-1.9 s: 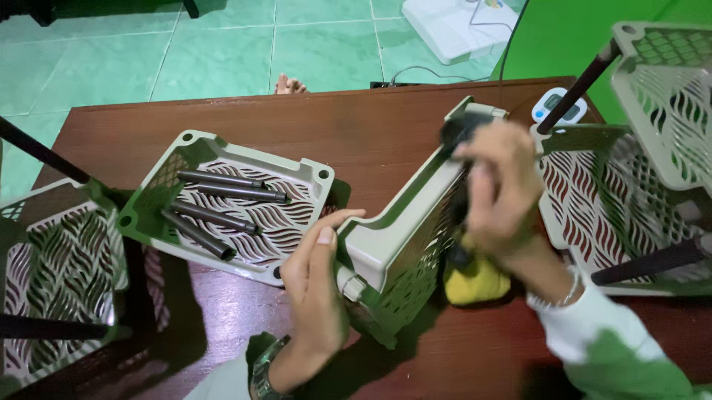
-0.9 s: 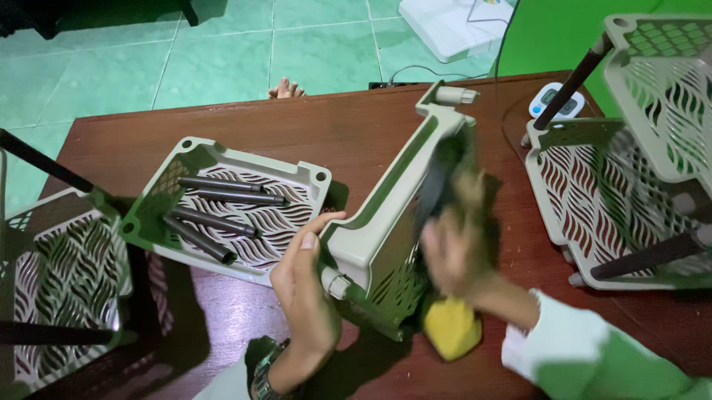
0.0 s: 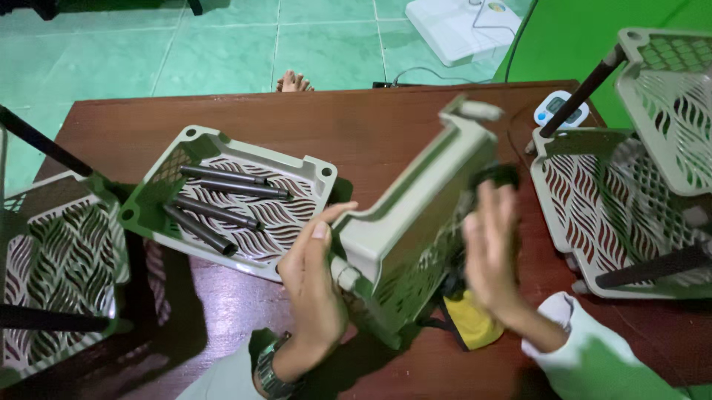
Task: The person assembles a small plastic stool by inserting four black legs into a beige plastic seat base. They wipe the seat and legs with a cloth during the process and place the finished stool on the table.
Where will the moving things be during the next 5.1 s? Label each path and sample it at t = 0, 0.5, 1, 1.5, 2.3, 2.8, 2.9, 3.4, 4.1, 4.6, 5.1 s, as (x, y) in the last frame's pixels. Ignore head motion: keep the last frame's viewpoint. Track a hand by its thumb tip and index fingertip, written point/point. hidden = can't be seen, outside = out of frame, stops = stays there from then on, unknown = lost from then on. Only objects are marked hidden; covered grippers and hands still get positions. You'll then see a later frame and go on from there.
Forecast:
beige plastic lattice tray: (414, 222) (403, 224) (414, 213) (424, 192) (416, 230) (416, 224) (405, 201) (436, 245) (447, 257) (441, 265) (441, 258)
yellow and grey cloth: (473, 283) (461, 274) (440, 312) (454, 319) (499, 288) (491, 315) (490, 292) (632, 258) (399, 315) (425, 212) (390, 292)
left hand: (317, 229)/(351, 210) (316, 220)/(348, 208) (314, 214)/(346, 201) (300, 226)/(324, 204) (313, 235)/(341, 219) (306, 239)/(338, 218) (299, 248)/(332, 223) (447, 356)/(459, 318) (369, 270)/(345, 214) (364, 276)/(352, 219) (375, 261)/(346, 215)
right hand: (475, 225)/(488, 187) (416, 207)/(420, 162) (393, 360)/(363, 351) (450, 343)/(458, 347) (496, 196)/(506, 152) (431, 270)/(419, 229) (455, 242)/(466, 199) (610, 246)/(640, 204) (395, 297)/(372, 269) (429, 231)/(432, 197) (387, 318)/(362, 274)

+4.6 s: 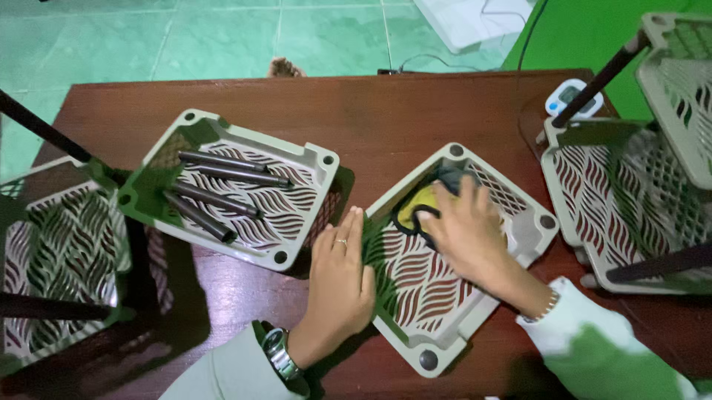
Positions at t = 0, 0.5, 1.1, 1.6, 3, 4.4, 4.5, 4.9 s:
beige plastic lattice tray: (445, 258) (445, 250) (445, 257) (445, 258) (451, 253) (456, 270) stops
yellow and grey cloth: (428, 202) (392, 283) (433, 195) (431, 195) (436, 209) (494, 162) (506, 150) (449, 242)
left hand: (365, 267)/(354, 209) (377, 253)/(348, 204) (368, 272)/(350, 211) (375, 279)/(361, 211) (366, 264)/(363, 205) (334, 155)/(353, 120) (348, 190)/(366, 163) (367, 220)/(356, 179)
right hand: (432, 222)/(436, 187) (388, 310)/(363, 265) (445, 220)/(455, 191) (445, 194)/(455, 177) (463, 240)/(459, 212) (685, 105)/(682, 87) (679, 142)/(659, 129) (529, 197)/(536, 152)

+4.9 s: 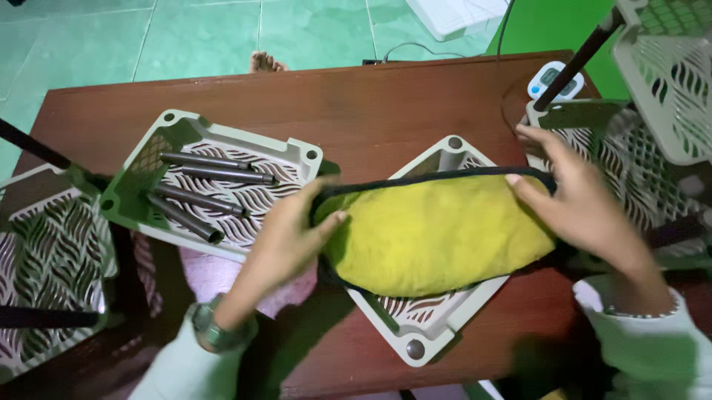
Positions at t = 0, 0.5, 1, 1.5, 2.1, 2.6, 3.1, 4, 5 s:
beige plastic lattice tray: (428, 300) (428, 300) (428, 300) (428, 300) (448, 248) (441, 241) (435, 234) (406, 232) (406, 232)
yellow and grey cloth: (436, 231) (419, 232) (399, 210) (484, 214) (431, 295) (394, 279) (381, 221) (440, 223) (404, 233)
black plastic tube leg: (201, 199) (201, 199) (201, 199) (201, 199) (201, 199) (201, 199) (201, 199) (201, 199) (359, 232)
left hand: (352, 212)/(340, 171) (389, 264)/(393, 213) (366, 209)/(386, 158) (410, 303)/(402, 195) (351, 250)/(374, 191) (346, 248)/(363, 193) (351, 250)/(353, 189) (347, 223)/(347, 186) (360, 233)/(381, 233)
right hand: (514, 183)/(521, 138) (532, 151)/(457, 160) (503, 201)/(453, 178) (492, 215)/(484, 177) (468, 315)/(429, 326) (412, 308)/(380, 293) (396, 250)/(374, 240) (457, 227)/(425, 213) (377, 265)/(381, 229)

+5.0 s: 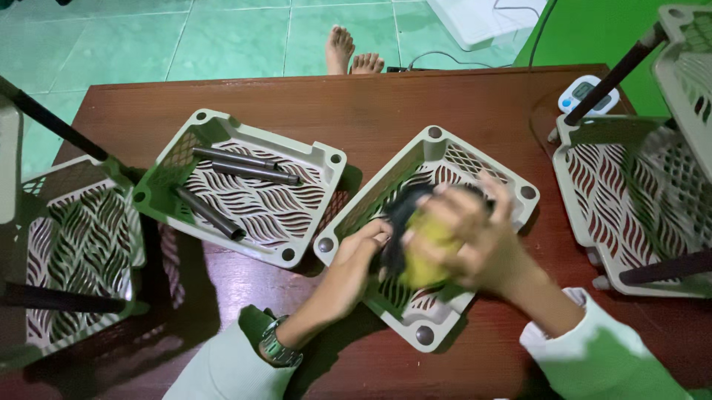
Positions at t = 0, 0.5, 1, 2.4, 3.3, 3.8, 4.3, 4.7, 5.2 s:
yellow and grey cloth: (425, 239) (416, 231) (417, 248) (412, 258) (436, 220) (468, 211) (456, 221) (440, 216) (447, 221)
black plastic tube leg: (384, 236) (377, 231) (449, 225) (438, 213) (409, 231) (407, 238) (396, 204) (420, 214) (420, 218)
left hand: (379, 237)/(400, 239) (363, 214)/(387, 244) (386, 226)/(391, 244) (375, 220)/(396, 241) (400, 251)/(408, 219) (396, 263)/(397, 237) (401, 252)/(392, 217) (392, 243)/(409, 235) (393, 242)/(415, 225)
right hand: (396, 270)/(402, 234) (417, 241)/(414, 235) (419, 246)/(419, 237) (412, 257)/(407, 247) (432, 237)/(441, 203) (472, 207)/(477, 185) (446, 235)/(480, 204) (419, 243)/(416, 208) (450, 232)/(431, 210)

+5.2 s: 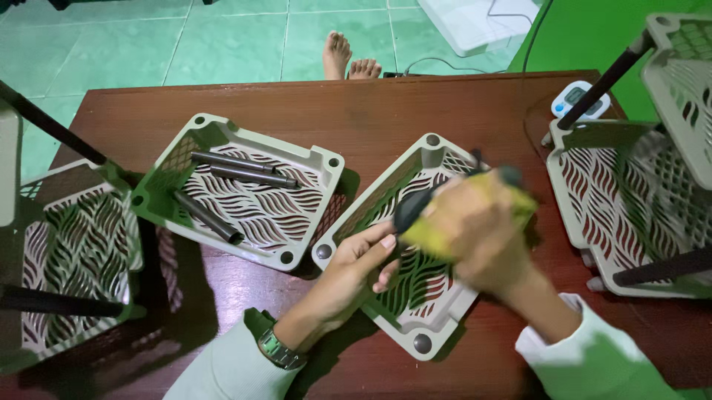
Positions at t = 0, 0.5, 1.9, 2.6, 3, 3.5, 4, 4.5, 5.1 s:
beige plastic lattice tray: (425, 244) (425, 244) (425, 244) (425, 244) (425, 244) (425, 244) (425, 244) (454, 288) (470, 201)
beige plastic lattice tray: (239, 192) (239, 192) (239, 192) (239, 192) (239, 192) (239, 192) (239, 192) (236, 195) (300, 228)
yellow and grey cloth: (445, 220) (440, 247) (419, 233) (443, 247) (422, 237) (463, 239) (446, 287) (469, 319) (501, 210)
black plastic tube leg: (417, 217) (407, 227) (397, 233) (399, 223) (396, 235) (403, 221) (455, 240) (279, 179) (330, 260)
left hand: (392, 242)/(413, 224) (403, 252)/(407, 231) (375, 228)/(388, 244) (376, 225)/(376, 208) (387, 251)/(394, 226) (368, 230)/(365, 212) (408, 279)/(401, 254) (326, 190)/(316, 180) (344, 301)/(350, 291)
right hand: (447, 231)/(429, 209) (422, 256)/(439, 236) (412, 241)/(397, 222) (454, 226)/(452, 201) (429, 240)/(409, 206) (472, 216)/(455, 200) (428, 248)/(418, 245) (432, 352)/(420, 318) (462, 251)/(432, 235)

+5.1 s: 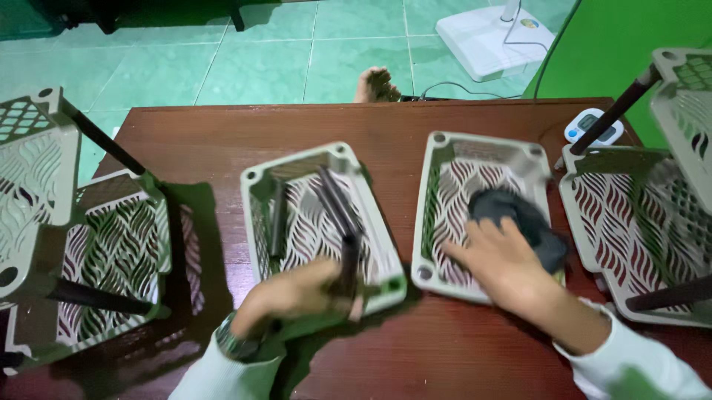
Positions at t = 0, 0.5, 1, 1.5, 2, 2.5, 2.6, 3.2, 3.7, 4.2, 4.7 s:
beige plastic lattice tray: (484, 217) (480, 201) (480, 217) (467, 195) (466, 189) stops
beige plastic lattice tray: (320, 236) (323, 259) (323, 258) (318, 252) (338, 224) (324, 261) (312, 258) stops
yellow and grey cloth: (514, 228) (470, 239) (460, 252) (477, 220) (456, 299) (477, 247) (484, 251) (413, 284) (424, 265) (383, 312) (391, 285)
black plastic tube leg: (348, 267) (383, 288) (393, 327) (390, 317) (417, 257) (424, 190) stops
black plastic tube leg: (277, 219) (277, 219) (277, 219) (277, 219) (299, 191) (298, 257) (304, 227) (413, 241) (395, 273) (382, 244) (388, 252)
left hand: (358, 309)/(364, 300) (407, 338)/(392, 269) (390, 356)/(396, 329) (394, 338)/(395, 312) (301, 229)/(318, 200) (359, 280)/(326, 278) (352, 259)/(320, 239) (391, 315)/(398, 277) (394, 314)/(394, 271) (370, 313)/(384, 273) (354, 300)/(370, 267)
right hand: (475, 266)/(445, 249) (459, 243)/(447, 202) (437, 309)/(424, 258) (440, 286)/(433, 223) (417, 276)/(424, 262) (451, 212)/(451, 195) (457, 195)/(460, 184) (415, 290)/(414, 270) (407, 272)/(417, 257) (393, 322)/(389, 305) (390, 316)/(381, 307)

